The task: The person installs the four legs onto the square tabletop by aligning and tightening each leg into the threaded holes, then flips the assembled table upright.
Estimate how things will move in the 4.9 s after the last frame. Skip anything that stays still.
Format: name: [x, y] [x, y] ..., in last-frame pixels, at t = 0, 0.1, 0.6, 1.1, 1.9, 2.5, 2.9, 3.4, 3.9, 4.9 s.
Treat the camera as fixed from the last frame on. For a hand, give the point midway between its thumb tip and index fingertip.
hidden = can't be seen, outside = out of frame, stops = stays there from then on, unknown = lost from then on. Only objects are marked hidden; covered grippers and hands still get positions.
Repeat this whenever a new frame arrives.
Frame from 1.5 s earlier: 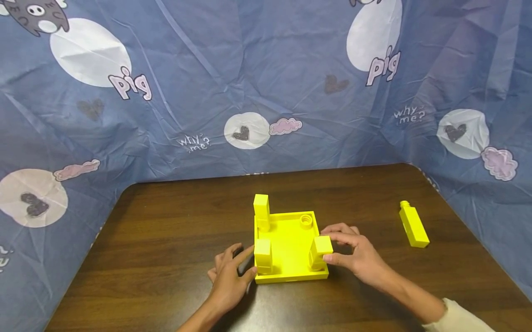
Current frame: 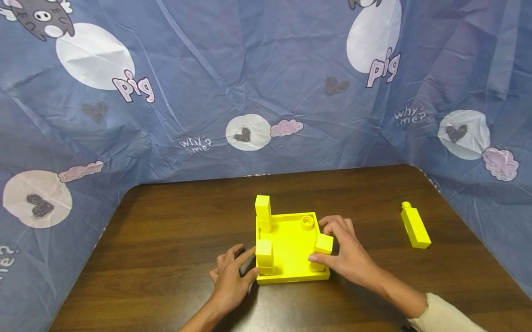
right hand: [313, 244] [312, 244] [312, 239] [313, 242] [316, 242] [313, 240] [315, 244] [312, 240] [312, 241] [366, 214]

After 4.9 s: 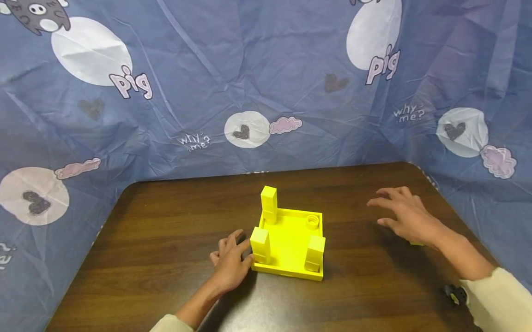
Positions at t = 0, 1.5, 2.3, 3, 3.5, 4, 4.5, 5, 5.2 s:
yellow square tabletop with attached legs: [290, 243] [290, 242] [287, 242] [287, 242] [289, 257] stops
yellow table leg: [314, 254] [313, 254] [303, 255] [302, 256] [279, 277] [274, 277] [261, 267] stops
yellow table leg: hidden [402, 228] [373, 211] [360, 209] [350, 209] [351, 212] [342, 217] [331, 231] [328, 234]
right hand: [365, 211] [394, 222] [366, 209] [354, 207] [347, 207] [347, 210] [339, 213] [328, 225] [326, 230]

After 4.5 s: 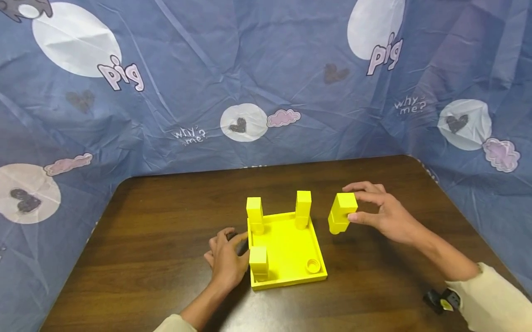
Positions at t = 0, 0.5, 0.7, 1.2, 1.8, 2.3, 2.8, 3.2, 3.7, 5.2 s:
yellow table leg: [342, 213] [330, 227] [327, 231] [322, 245] [317, 253] [314, 254] [318, 254] [321, 254] [312, 255] [316, 255]
right hand: [339, 208] [327, 221] [325, 225] [319, 236] [313, 244] [313, 252] [310, 239] [312, 247] [312, 241] [310, 236]

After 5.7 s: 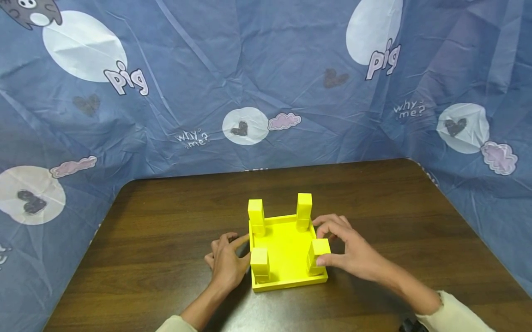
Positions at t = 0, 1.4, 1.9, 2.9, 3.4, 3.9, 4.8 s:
right hand: [313, 246] [313, 240] [316, 246] [310, 241] [310, 243] [310, 243] [321, 230]

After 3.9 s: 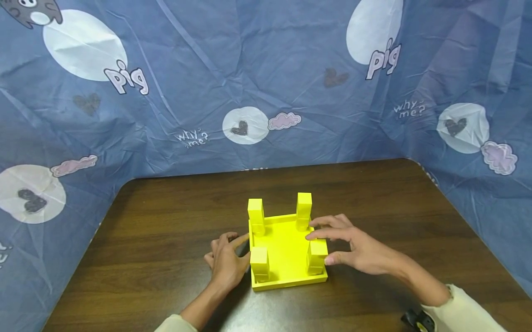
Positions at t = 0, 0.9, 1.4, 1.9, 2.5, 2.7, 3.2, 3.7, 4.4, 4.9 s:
yellow table leg: [259, 264] [259, 264] [259, 264] [259, 264] [259, 264] [259, 264] [260, 264] [257, 266] [255, 246] [254, 227]
yellow table leg: [317, 256] [317, 256] [317, 256] [317, 256] [317, 256] [317, 256] [317, 257] [316, 259] [316, 241] [314, 222]
right hand: [309, 244] [320, 231] [315, 238] [314, 238] [318, 240] [317, 238] [316, 237] [318, 242] [314, 245] [317, 240]

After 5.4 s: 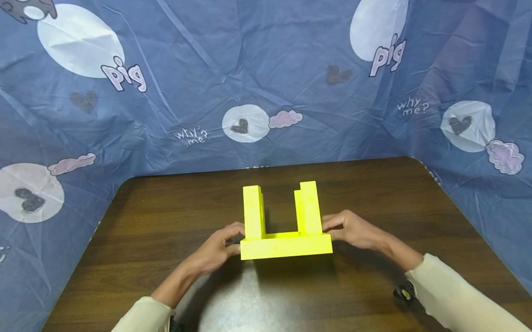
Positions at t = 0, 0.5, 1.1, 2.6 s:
yellow square tabletop with attached legs: [285, 244] [284, 240] [283, 233] [285, 211]
yellow table leg: [253, 213] [252, 207] [255, 190] hidden
yellow table leg: [311, 208] [310, 202] [306, 188] hidden
left hand: [248, 241] [247, 238] [252, 232] [248, 207]
right hand: [313, 230] [313, 233] [311, 226] [312, 203]

